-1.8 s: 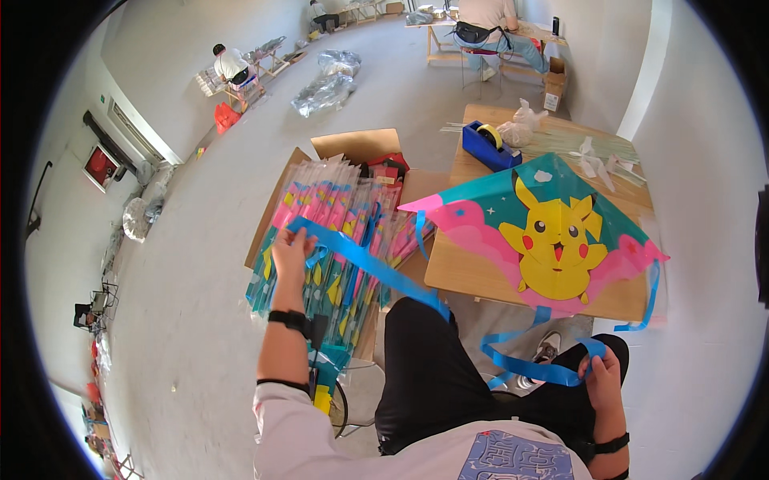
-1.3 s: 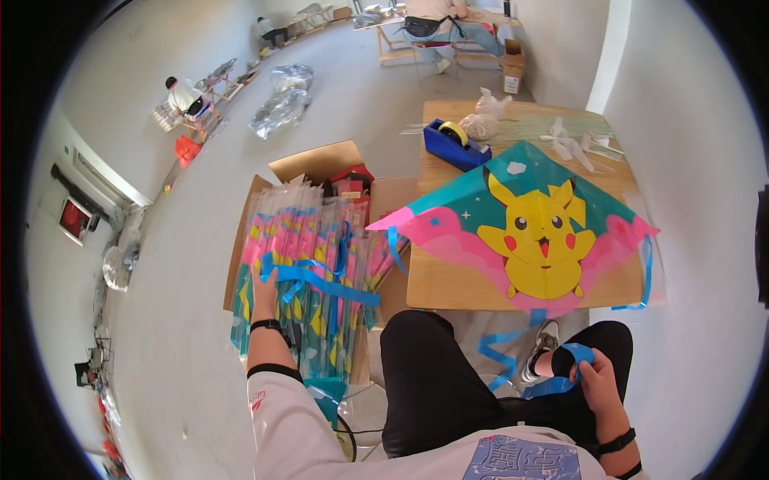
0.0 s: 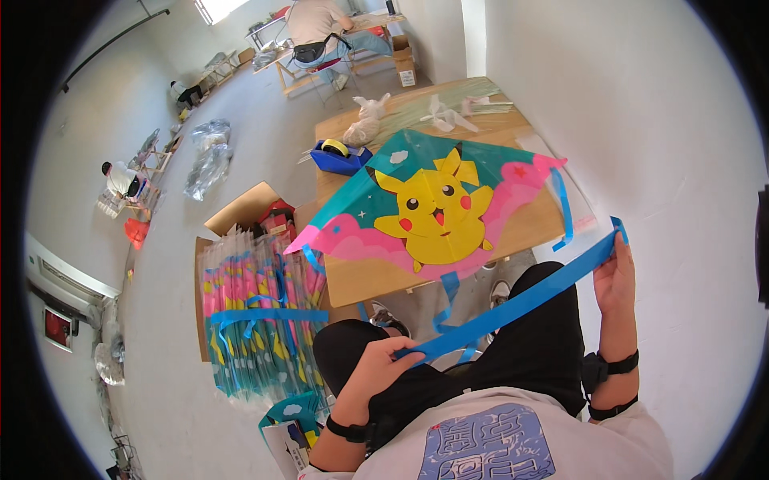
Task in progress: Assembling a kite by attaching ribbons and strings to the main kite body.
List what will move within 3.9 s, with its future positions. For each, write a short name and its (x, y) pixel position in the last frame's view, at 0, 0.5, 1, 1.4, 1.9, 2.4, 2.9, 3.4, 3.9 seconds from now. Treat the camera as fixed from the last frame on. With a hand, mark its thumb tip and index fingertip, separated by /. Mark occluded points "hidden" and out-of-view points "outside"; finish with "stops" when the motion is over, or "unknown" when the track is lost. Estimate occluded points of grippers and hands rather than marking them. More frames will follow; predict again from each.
blue ribbon: (517, 307) (499, 322) (482, 342) (456, 347) (468, 318) (469, 318) (471, 309) (480, 306) (479, 305)
left hand: (420, 357)/(420, 351) (397, 345)/(394, 347) (434, 380)/(415, 372) (449, 351)/(431, 353) (467, 344)/(464, 323) (455, 325)/(452, 306) (329, 195)/(341, 196) (334, 160)/(347, 163) (339, 159)/(345, 160)
right hand: (622, 235)/(613, 227) (601, 275)/(596, 275) (553, 303)/(548, 300) (470, 340)/(470, 330) (499, 307)/(505, 298) (483, 316)/(484, 310) (493, 306)/(495, 301) (494, 296)/(495, 292) (492, 294)/(493, 290)

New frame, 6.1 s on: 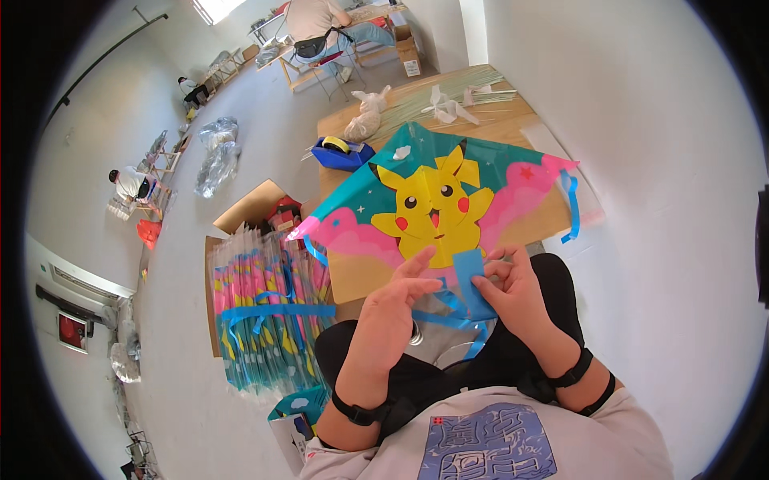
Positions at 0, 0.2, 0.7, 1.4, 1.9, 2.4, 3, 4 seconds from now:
blue ribbon: (473, 294) (453, 313) (444, 344) (439, 328) hidden hidden hidden (447, 332)
piece of clear tape: hidden hidden hidden (509, 299) (572, 256) (587, 258) (580, 250) hidden
left hand: (395, 281)/(439, 283) (392, 306)/(436, 304) (423, 311)/(437, 297) (414, 334)/(415, 335) unknown
right hand: (479, 280)/(482, 270) (459, 307)/(455, 292) (453, 319)/(451, 318) (527, 309)/(521, 287) (564, 277)/(569, 249) (576, 273)/(587, 256) (570, 268)/(582, 257) (547, 287)/(554, 261)

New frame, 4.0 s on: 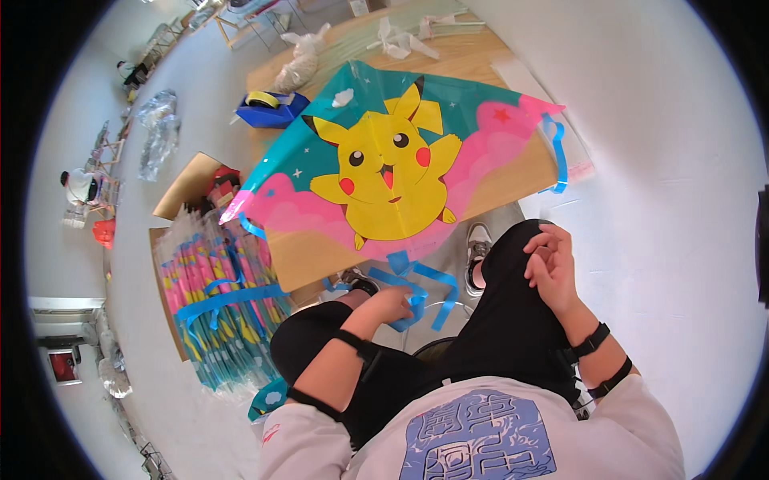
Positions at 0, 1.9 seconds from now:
blue ribbon: (415, 302) (382, 351)
left hand: (411, 316)/(412, 291) (335, 376)/(326, 353)
right hand: (532, 260)/(541, 229) (422, 347)/(433, 284)

